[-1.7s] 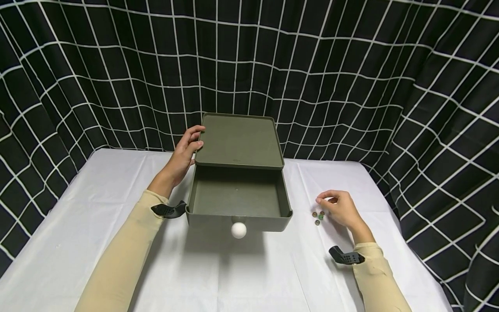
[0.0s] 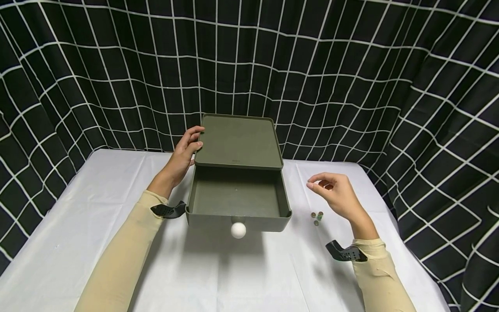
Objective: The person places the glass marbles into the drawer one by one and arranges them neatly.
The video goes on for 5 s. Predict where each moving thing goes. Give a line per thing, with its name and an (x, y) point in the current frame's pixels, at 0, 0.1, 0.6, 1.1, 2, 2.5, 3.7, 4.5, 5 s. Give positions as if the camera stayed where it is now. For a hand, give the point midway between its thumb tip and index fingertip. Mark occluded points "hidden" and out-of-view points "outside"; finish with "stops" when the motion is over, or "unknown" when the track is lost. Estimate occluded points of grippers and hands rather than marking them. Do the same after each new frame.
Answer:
dark glass marble: (309, 184) (307, 183) (305, 177) (295, 176) (270, 186) (268, 187) (267, 215) hidden hidden
right hand: (313, 182) (312, 181) (311, 176) (302, 175) (280, 185) (278, 186) (318, 179) (323, 186) (324, 195)

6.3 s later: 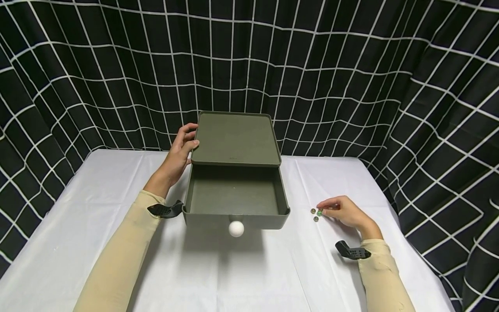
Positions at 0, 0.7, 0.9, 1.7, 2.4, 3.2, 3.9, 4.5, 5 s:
reddish-brown glass marble: (320, 209) (320, 209) (319, 208) (319, 187) (315, 181) (307, 176) (297, 175) (287, 178) (276, 179)
right hand: (324, 204) (324, 205) (324, 203) (322, 185) (319, 180) (312, 175) (304, 174) (295, 176) (285, 178)

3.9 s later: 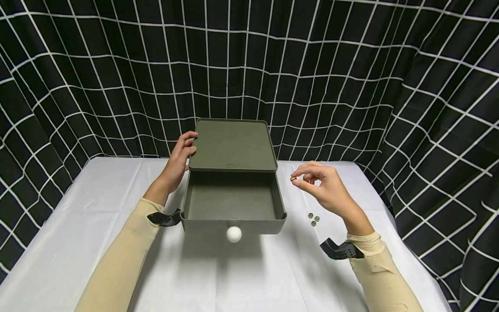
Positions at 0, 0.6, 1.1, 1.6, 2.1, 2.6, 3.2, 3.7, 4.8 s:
reddish-brown glass marble: (293, 179) (283, 182) (272, 184) (267, 186) (265, 188) (261, 216) stops
right hand: (300, 178) (291, 180) (281, 183) (276, 186) (274, 187) (282, 183) (305, 181) (310, 186) (317, 201)

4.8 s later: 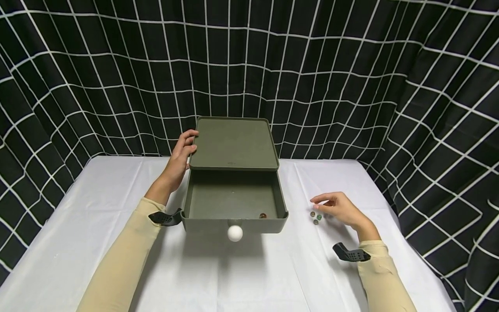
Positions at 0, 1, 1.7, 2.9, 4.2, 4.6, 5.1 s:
olive-amber glass marble: (313, 214) (312, 214) (313, 214) (312, 201) (303, 188) (300, 184) (294, 181)
right hand: (319, 200) (317, 207) (317, 207) (316, 197) (309, 186) (307, 183) (302, 180)

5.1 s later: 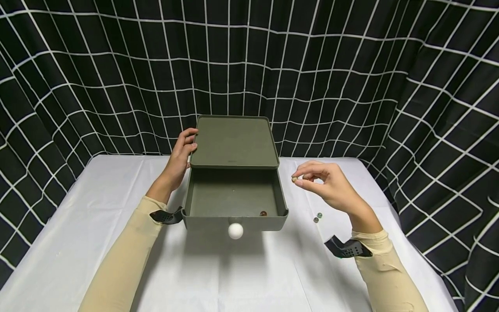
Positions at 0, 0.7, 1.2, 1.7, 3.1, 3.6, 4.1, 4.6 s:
olive-amber glass marble: (294, 179) (279, 183) (273, 185) (269, 185) (263, 208) stops
right hand: (302, 178) (288, 182) (281, 184) (278, 185) (297, 177) (308, 178) (313, 182) (315, 187)

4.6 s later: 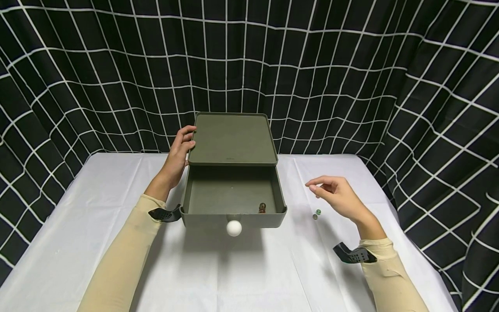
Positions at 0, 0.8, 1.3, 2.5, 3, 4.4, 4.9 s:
green glass marble: (318, 211) (318, 211) (318, 211) (318, 211) (318, 211) (320, 202) (318, 197)
right hand: (314, 185) (320, 194) (322, 202) (323, 206) (322, 206) (324, 199) (322, 195)

